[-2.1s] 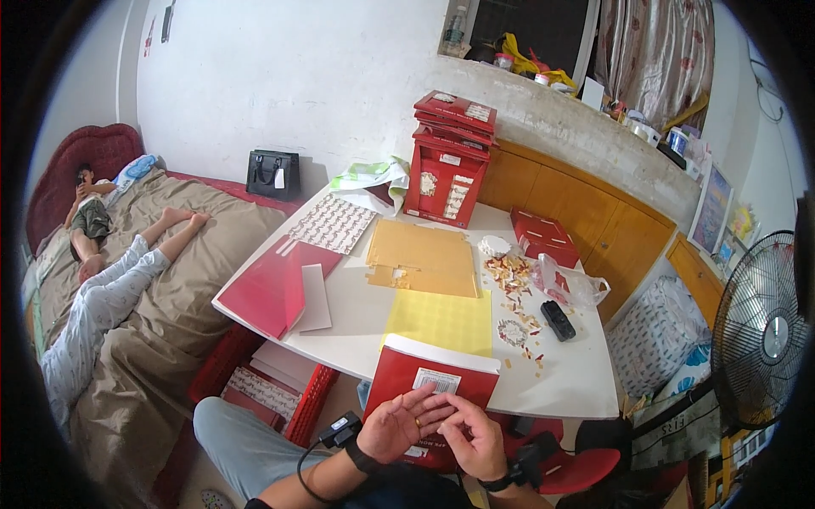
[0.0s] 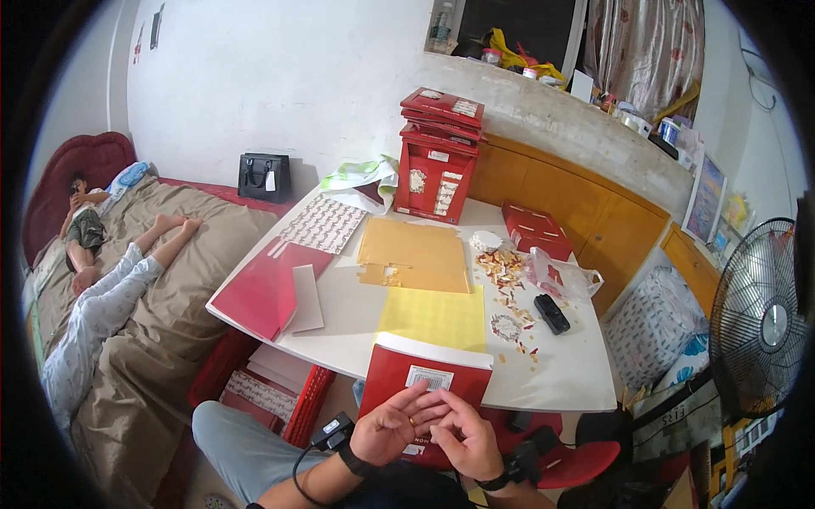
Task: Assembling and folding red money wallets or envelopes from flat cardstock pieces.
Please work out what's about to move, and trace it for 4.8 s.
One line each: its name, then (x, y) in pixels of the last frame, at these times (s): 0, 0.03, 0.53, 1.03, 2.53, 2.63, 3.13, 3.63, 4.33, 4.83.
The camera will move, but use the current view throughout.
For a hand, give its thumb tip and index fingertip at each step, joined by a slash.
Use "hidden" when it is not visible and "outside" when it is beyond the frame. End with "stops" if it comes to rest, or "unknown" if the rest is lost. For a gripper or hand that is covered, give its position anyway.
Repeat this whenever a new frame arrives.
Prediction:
left hand: (400, 420)/(428, 383) (400, 420)/(428, 383) (405, 423)/(438, 394) (395, 418)/(398, 427) (384, 408)/(385, 420) (386, 411)/(385, 420) (385, 413)/(385, 422) (385, 413)/(386, 422) (353, 387)/(357, 389) (335, 381)/(340, 382)
right hand: (434, 429)/(444, 391) (435, 428)/(445, 390) (436, 426)/(444, 389) (425, 443)/(422, 411) (433, 444)/(426, 420) (432, 445)/(420, 429) (433, 439)/(426, 421) (435, 438)/(429, 420) (495, 391)/(497, 378) (487, 384)/(492, 369)

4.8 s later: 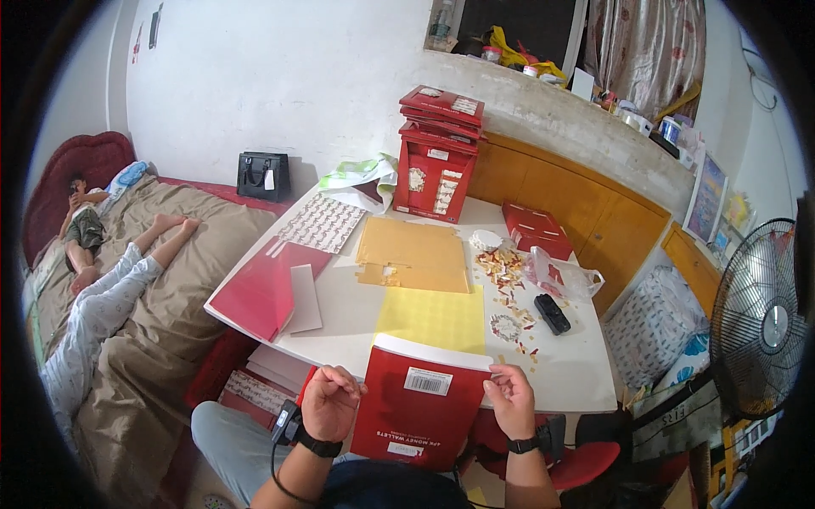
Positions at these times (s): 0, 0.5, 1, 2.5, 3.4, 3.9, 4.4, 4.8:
red money wallet cardstock pack with barcode: (419, 405) (418, 406) (416, 409) (418, 426) (426, 398) (426, 388) (422, 394) (428, 403)
left hand: (333, 382)/(338, 384) (367, 361)/(365, 341) (367, 367)/(366, 352) (355, 384)/(356, 380) (430, 334)/(424, 329) (423, 327)/(417, 324) (425, 334)/(419, 331) (417, 342)/(416, 337)
right hand: (486, 385)/(491, 370) (486, 381)/(491, 369) (485, 386)/(489, 373) (489, 402)/(494, 398) (479, 342)/(479, 335) (468, 328)/(464, 320) (461, 340)/(460, 332) (456, 347)/(454, 343)

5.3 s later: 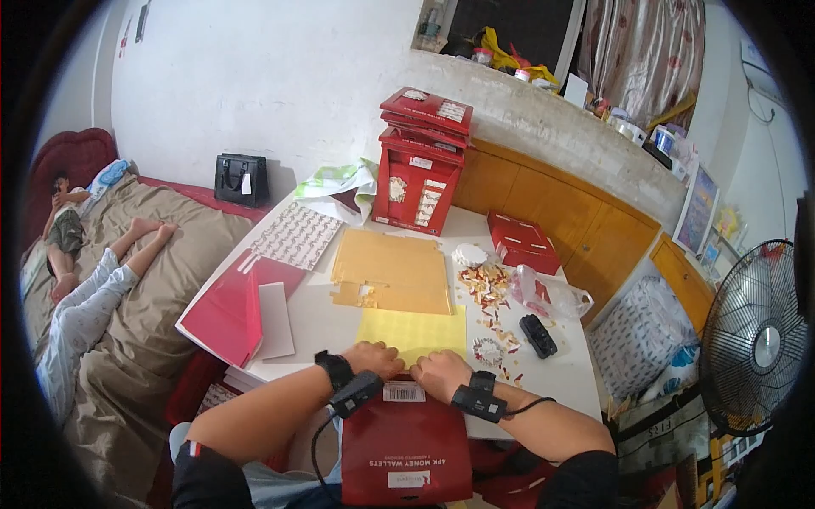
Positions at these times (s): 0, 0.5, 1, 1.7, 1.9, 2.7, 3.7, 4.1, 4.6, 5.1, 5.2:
red money wallet cardstock pack with barcode: (406, 438) (402, 439) (398, 430) (404, 446) (400, 448) stops
left hand: (388, 373)/(391, 367) (369, 375)/(373, 368) (363, 379)/(363, 374) (398, 412)/(395, 400) (400, 415)/(391, 407) (397, 428)/(409, 423) (407, 423)/(402, 417) (420, 415)/(391, 409) (425, 416)/(421, 407) (412, 410)/(418, 406) (401, 408)/(408, 406)
right hand: (421, 376)/(422, 375) (427, 381)/(431, 378) (452, 376)/(447, 390) (453, 402)/(443, 400) (457, 402)/(447, 405) (450, 406)/(448, 415) (461, 418)/(457, 418) (463, 419)/(455, 416) (461, 416)/(456, 410) (440, 417)/(450, 411) (440, 417)/(449, 411)

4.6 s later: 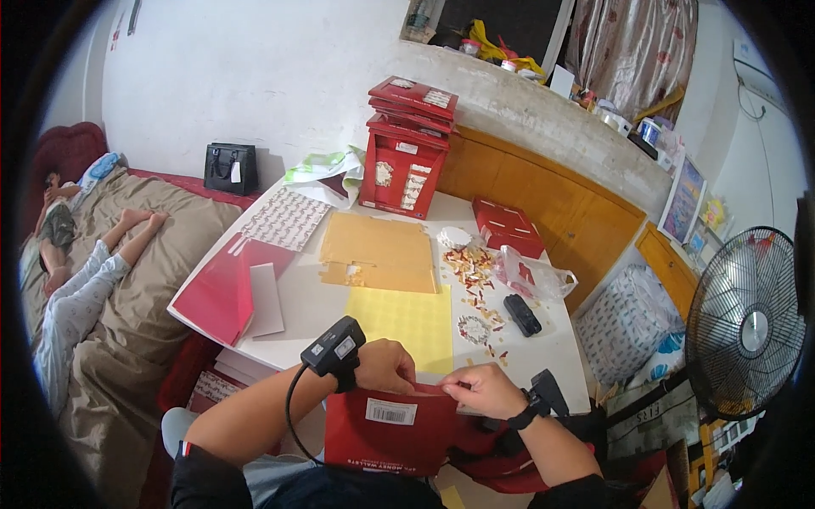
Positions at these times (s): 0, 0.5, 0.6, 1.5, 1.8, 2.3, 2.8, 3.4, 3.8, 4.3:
left hand: (412, 391)/(408, 383) (399, 385)/(405, 382) (388, 383)/(395, 382) (353, 378)/(349, 385) (349, 381)/(351, 378) (328, 376)/(329, 378) (329, 375)/(329, 377) (330, 376)/(331, 377) (325, 379)/(330, 377) (337, 390)/(342, 374)
right hand: (447, 390)/(442, 385) (427, 392)/(436, 386) (426, 392)/(435, 386) (423, 386)/(430, 381) (401, 391)/(408, 384) (375, 389)/(379, 383) (361, 390)/(359, 381) (365, 393)/(364, 385) (362, 395)/(361, 385) (367, 389)/(373, 379)

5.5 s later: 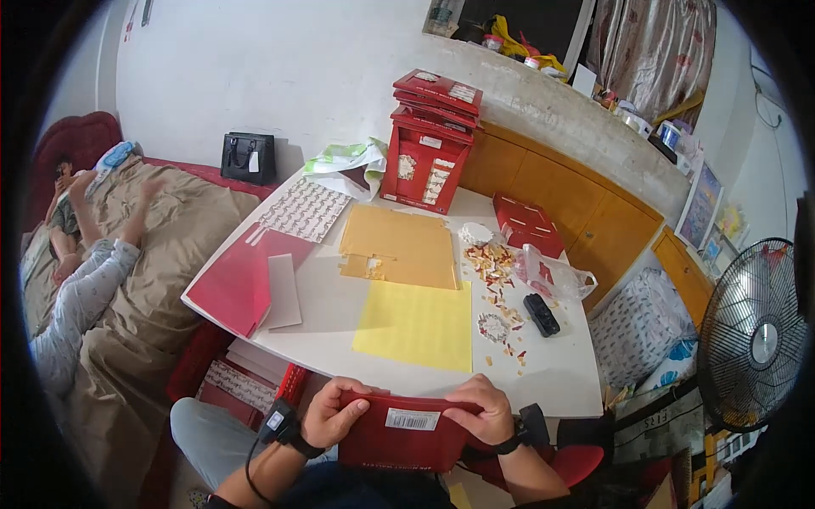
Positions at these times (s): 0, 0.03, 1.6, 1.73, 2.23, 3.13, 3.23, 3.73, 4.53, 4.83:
left hand: (364, 405)/(363, 393) (364, 405)/(363, 394) (372, 401)/(372, 395) (374, 402)/(371, 397) (375, 405)/(367, 402) (362, 407)/(351, 404) (358, 406)/(348, 403) (353, 398)/(344, 397) (358, 399)/(353, 390) (361, 405)/(363, 397)
right hand: (447, 406)/(449, 397) (448, 406)/(449, 397) (441, 410)/(436, 400) (441, 410)/(435, 402) (446, 416)/(441, 406) (454, 424)/(452, 414) (456, 423)/(455, 411) (461, 417)/(465, 407) (456, 413)/(452, 402) (461, 414)/(456, 405)

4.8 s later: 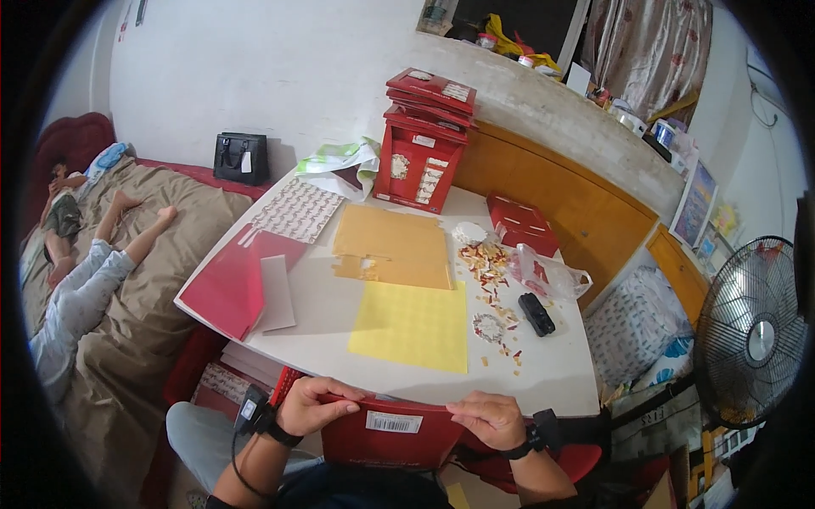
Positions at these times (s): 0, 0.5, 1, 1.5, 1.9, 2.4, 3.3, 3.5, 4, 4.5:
red money wallet cardstock pack with barcode: (388, 434) (392, 434) (396, 419) stops
left hand: (355, 408)/(357, 400) (357, 404)/(358, 398) (373, 377)/(372, 372) stops
right hand: (456, 415)/(451, 406) (464, 368)/(463, 364) (427, 369)/(435, 363) stops

